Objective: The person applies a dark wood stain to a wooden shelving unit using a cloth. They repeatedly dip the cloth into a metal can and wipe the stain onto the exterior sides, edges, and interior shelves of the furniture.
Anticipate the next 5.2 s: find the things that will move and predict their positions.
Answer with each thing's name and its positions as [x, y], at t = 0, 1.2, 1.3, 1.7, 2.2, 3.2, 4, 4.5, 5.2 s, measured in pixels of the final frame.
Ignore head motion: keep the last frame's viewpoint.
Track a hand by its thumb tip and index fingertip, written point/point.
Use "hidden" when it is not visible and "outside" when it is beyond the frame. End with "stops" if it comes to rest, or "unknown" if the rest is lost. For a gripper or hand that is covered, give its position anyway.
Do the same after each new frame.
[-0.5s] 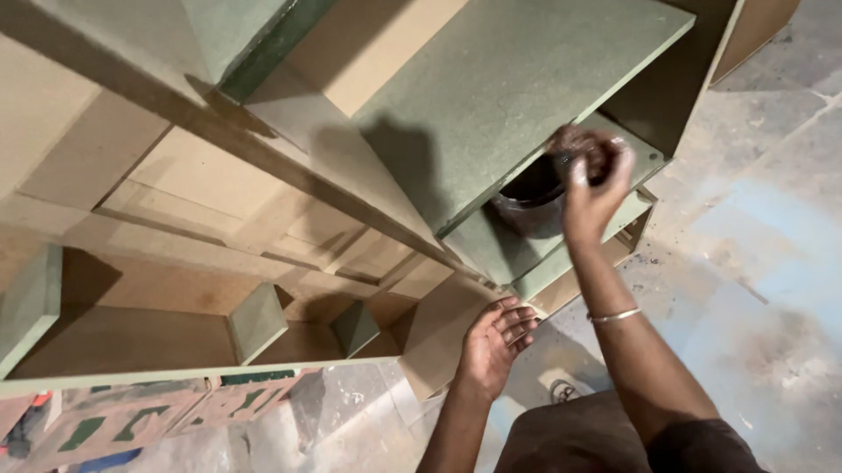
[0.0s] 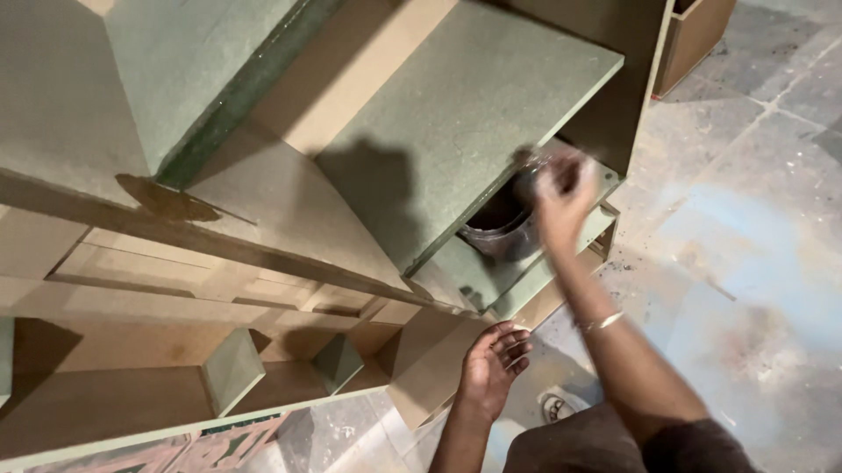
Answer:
stain-soaked wiping cloth: [546, 175] [646, 95] [650, 98] [658, 99] [581, 168] [545, 175] [471, 144] [89, 97] [116, 94]
left hand: [497, 328]/[510, 328] [570, 269]/[583, 265] [569, 266]/[583, 263] [570, 263]/[585, 259] [546, 259]/[558, 251] [522, 259]/[531, 249] [419, 220]/[437, 199] [339, 246]/[383, 206] [379, 187]/[406, 147]
right hand: [548, 168]/[556, 161] [639, 102]/[655, 66] [641, 98]/[659, 71] [667, 75]/[694, 83] [603, 173]/[586, 149] [550, 159]/[541, 143] [518, 137]/[479, 72] [138, 74]/[68, 118] [173, 68]/[115, 129]

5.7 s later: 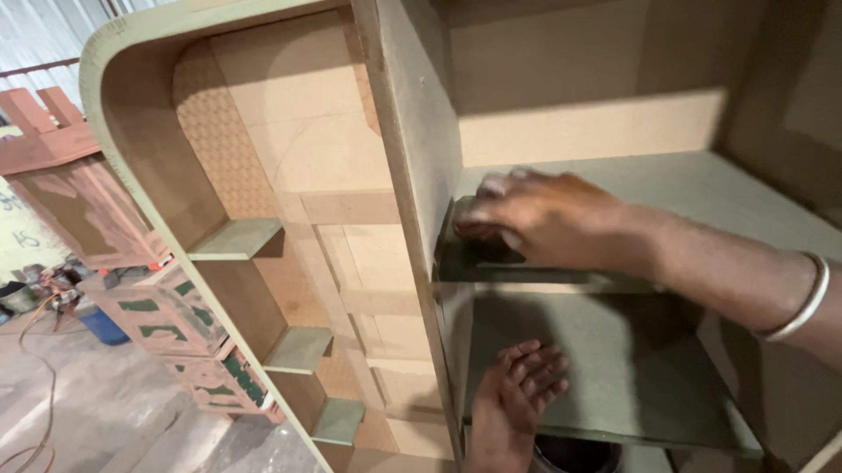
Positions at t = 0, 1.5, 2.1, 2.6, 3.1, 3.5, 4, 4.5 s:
stain-soaked wiping cloth: [484, 230] [637, 168] [706, 157] [704, 168] [703, 168] outside [505, 246] [733, 181]
left hand: [497, 352]/[535, 345] [582, 395]/[591, 354] [649, 424]/[644, 387] [629, 429]/[636, 385] [650, 437]/[651, 394] [629, 435]/[655, 388] outside [663, 468]/[664, 442]
right hand: [507, 243]/[457, 239] [642, 179]/[628, 171] [732, 179]/[725, 167] [733, 179]/[743, 171] [737, 187]/[725, 174] outside [551, 301]/[504, 246] [769, 197]/[695, 169]

